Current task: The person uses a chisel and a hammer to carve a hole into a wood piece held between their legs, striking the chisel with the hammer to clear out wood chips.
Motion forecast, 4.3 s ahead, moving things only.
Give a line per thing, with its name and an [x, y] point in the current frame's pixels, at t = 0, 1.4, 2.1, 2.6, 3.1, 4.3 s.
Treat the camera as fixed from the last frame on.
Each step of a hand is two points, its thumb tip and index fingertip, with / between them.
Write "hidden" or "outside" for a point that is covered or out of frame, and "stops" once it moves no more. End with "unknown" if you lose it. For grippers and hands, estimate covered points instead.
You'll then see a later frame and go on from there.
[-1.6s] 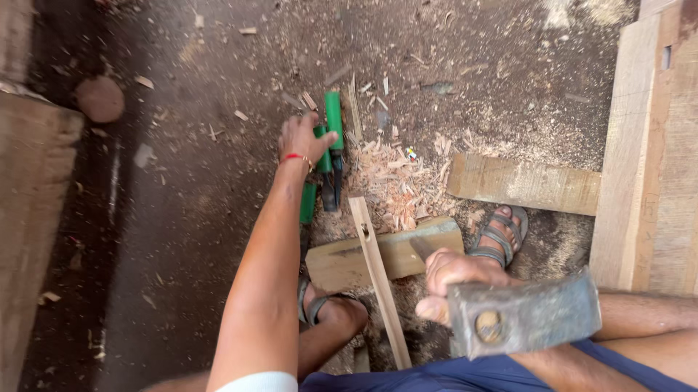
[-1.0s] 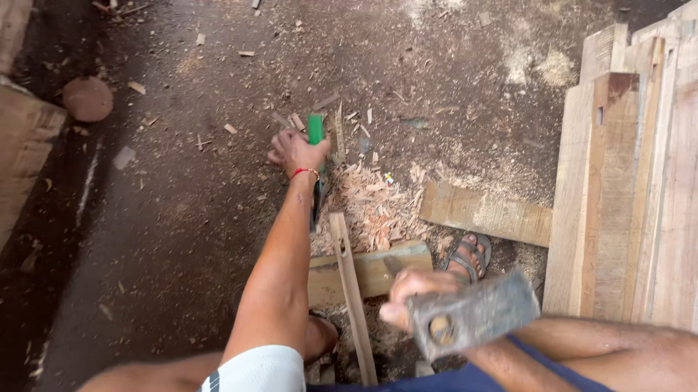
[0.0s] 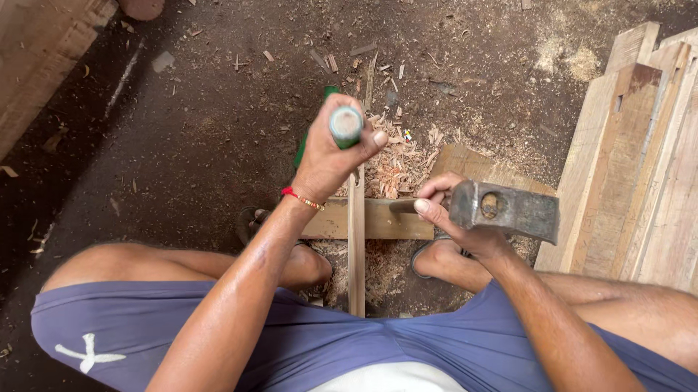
green-handled chisel: [346, 126] [384, 155] [384, 146] [382, 144] [412, 155] [387, 159]
adze-style hammer with dark handle: [485, 209] [502, 186] [506, 186] [509, 186] [512, 184] [505, 189]
left hand: [385, 140]/[364, 125] [391, 164]/[395, 147] [390, 164]/[396, 145] [390, 167]/[395, 147] [407, 178]/[421, 154] [393, 178]/[402, 157]
right hand: [421, 205]/[423, 196] [432, 185]/[436, 178] [438, 184]/[441, 176] [442, 181]/[443, 176] [444, 180]/[447, 173] [435, 184]/[439, 177]

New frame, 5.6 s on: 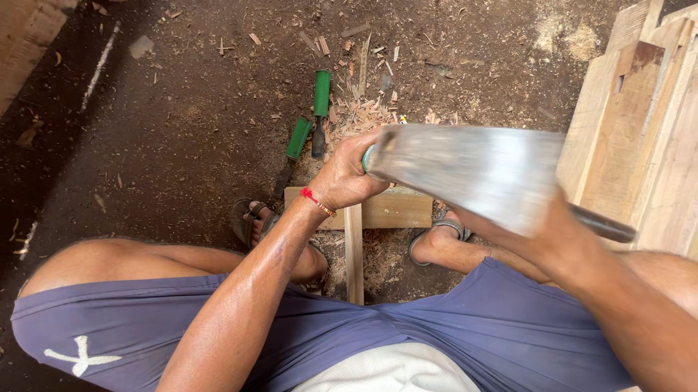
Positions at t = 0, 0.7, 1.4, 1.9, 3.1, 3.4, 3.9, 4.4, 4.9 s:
green-handled chisel: [370, 160] [370, 160] [375, 161] [377, 161] [383, 135] [394, 114] [413, 129] [415, 133] [420, 136]
adze-style hammer with dark handle: [480, 180] [474, 133] [606, 168] [625, 176] [504, 210] [497, 228] [508, 218] stops
left hand: [389, 179]/[403, 144] [383, 178]/[398, 150] [378, 182]/[389, 164] [383, 184]/[391, 164] [415, 141]/[396, 132] [429, 128]/[414, 110] [439, 148]/[429, 125] [433, 153]/[430, 130] [431, 158]/[432, 132]
right hand: [441, 185]/[436, 163] [427, 167]/[436, 148] [443, 182]/[448, 171] [454, 179]/[457, 172] [424, 203]/[439, 205] [423, 215]/[436, 213] [429, 207]/[439, 205] [422, 204]/[438, 203] [420, 205]/[435, 208]

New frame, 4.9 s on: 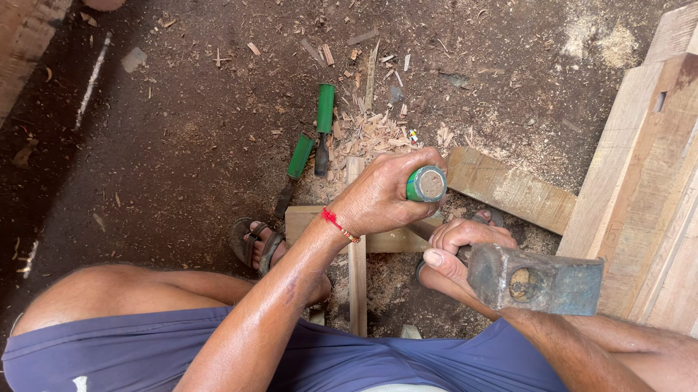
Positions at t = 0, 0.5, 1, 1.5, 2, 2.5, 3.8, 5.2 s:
green-handled chisel: [423, 184] [425, 185] [428, 189] [424, 193] [403, 199] [388, 202] [392, 190] [321, 178]
adze-style hammer with dark handle: [517, 278] [516, 275] [510, 274] [646, 245] [588, 236] [499, 228] [569, 265] [505, 213]
left hand: [435, 206]/[436, 180] [435, 208]/[438, 181] [434, 210]/[442, 181] [434, 218]/[438, 189] [415, 218]/[425, 193] [407, 224]/[419, 195] [405, 214]/[412, 187] [337, 171]/[319, 164]
right hand: [423, 258]/[439, 261] [423, 258]/[440, 259] [419, 259]/[436, 256] [520, 220]/[536, 227] [469, 219]/[471, 202] [441, 215]/[435, 198] [428, 218]/[434, 209] [433, 208]/[446, 212]

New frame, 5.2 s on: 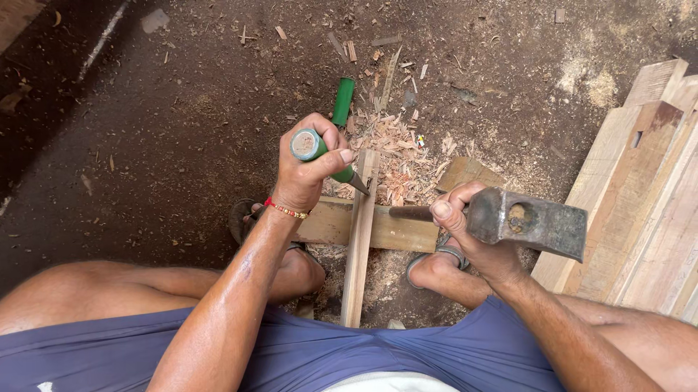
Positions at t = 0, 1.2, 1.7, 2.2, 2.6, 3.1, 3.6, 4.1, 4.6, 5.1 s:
green-handled chisel: [330, 162] [327, 169] [333, 172] [339, 176] [344, 178] [342, 176] [341, 175] [356, 140] [372, 112] [360, 188]
adze-style hammer with dark handle: [507, 221] [538, 121] [468, 200] [434, 225] [448, 242] [404, 184] [422, 188] [486, 259] [477, 274] [474, 255]
left hand: [347, 157]/[330, 147] [360, 176]/[341, 164] [369, 187]/[346, 132] [379, 191]/[374, 149] [385, 189]/[378, 168] [387, 182]/[383, 157] [379, 189]/[374, 154] [386, 152]/[371, 147] [380, 143]/[391, 99] [377, 197]/[375, 181]
right hand: [437, 208]/[448, 214] [410, 187]/[418, 175] [424, 180]/[425, 180] [408, 252]/[411, 213] [428, 214]/[429, 213] [426, 198]/[415, 177] [416, 201]/[414, 197] [406, 236]/[415, 228] [398, 265]/[416, 268] [395, 250]/[415, 253]

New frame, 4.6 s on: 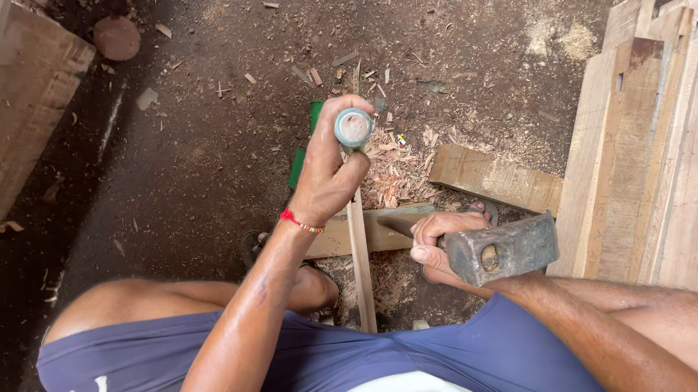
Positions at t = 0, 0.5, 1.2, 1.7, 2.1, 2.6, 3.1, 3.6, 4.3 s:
green-handled chisel: [352, 131] [364, 196] [375, 232] [378, 228] stops
adze-style hammer with dark handle: [487, 247] [481, 231] [485, 235] [501, 220] stops
left hand: [367, 154]/[365, 116] [381, 201]/[375, 187] [407, 275]/[400, 258] [411, 270]/[407, 250] [415, 269]/[411, 250] stops
right hand: [414, 256]/[432, 255] [408, 243]/[427, 242] [416, 239]/[430, 239] [425, 226]/[436, 226] [427, 228]/[440, 229] stops

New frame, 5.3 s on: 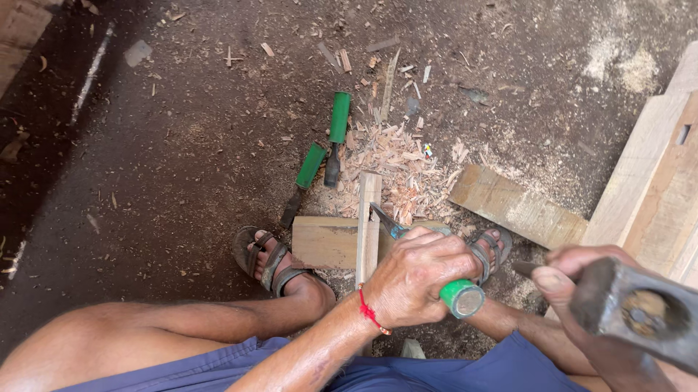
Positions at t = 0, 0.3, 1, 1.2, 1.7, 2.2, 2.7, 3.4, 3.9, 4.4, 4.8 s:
green-handled chisel: [424, 256] [431, 259] [437, 257] [435, 262] [421, 254] [408, 236] [395, 219] [398, 231] hidden hidden hidden
adze-style hammer with dark handle: [633, 311] [621, 332] [658, 327] [603, 332] [564, 292] [497, 280] [515, 285] [473, 240] [493, 236] [499, 235] [478, 233]
left hand: [454, 295]/[469, 277] [474, 294]/[485, 274] [479, 290]/[495, 270] [476, 287]/[492, 270] [456, 273]/[458, 255] [414, 252]/[440, 220] [402, 247]/[424, 234] [399, 243]/[423, 222] [403, 248]/[436, 224] [406, 247]/[437, 211] [397, 237]/[430, 208]
right hand: [540, 275]/[560, 269] [542, 297]/[577, 283] [552, 289]/[571, 279] [494, 292]/[508, 279] [445, 282]/[448, 266] [463, 278]/[462, 259] [468, 289]/[480, 276] [445, 260]/[446, 246] [458, 264]/[459, 245] [463, 254]/[466, 239] [462, 249]/[462, 229]

